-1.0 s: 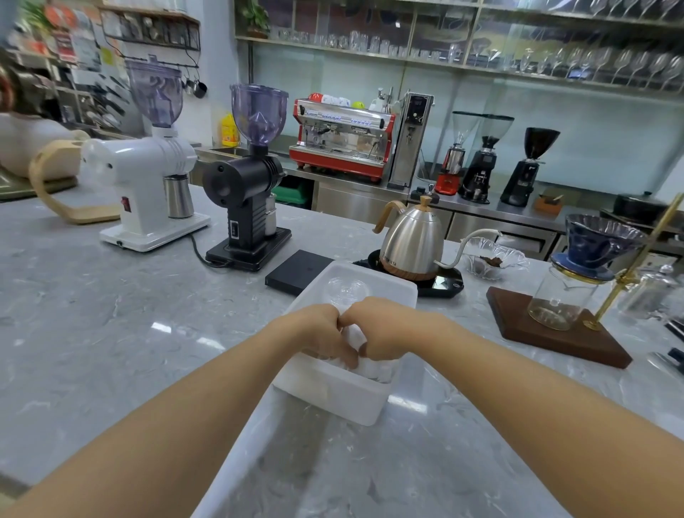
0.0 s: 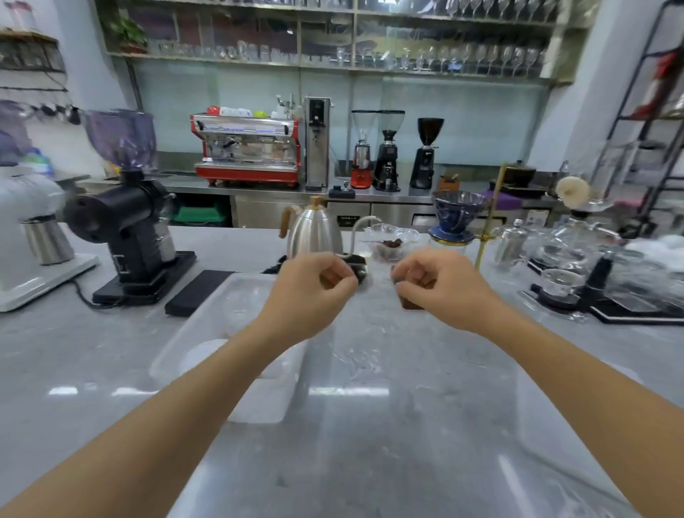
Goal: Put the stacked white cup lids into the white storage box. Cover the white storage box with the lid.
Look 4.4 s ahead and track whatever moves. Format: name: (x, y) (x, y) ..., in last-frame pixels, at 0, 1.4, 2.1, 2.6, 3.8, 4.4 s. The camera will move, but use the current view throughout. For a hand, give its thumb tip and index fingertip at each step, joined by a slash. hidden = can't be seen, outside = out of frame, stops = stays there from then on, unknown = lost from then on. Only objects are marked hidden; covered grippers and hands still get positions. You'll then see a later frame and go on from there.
white rectangular storage box lid: (572, 433) (598, 419) (559, 390) (480, 337) (235, 323) (252, 315)
left hand: (349, 280)/(354, 287) (545, 405)/(519, 404) (486, 369)/(486, 371) (410, 318)/(407, 323) (196, 315)/(196, 312) (217, 309)/(214, 309)
right hand: (400, 284)/(395, 278) (625, 419)/(634, 421) (584, 389)/(598, 383) (509, 324)/(519, 314) (290, 311)/(300, 303) (312, 314)/(296, 299)

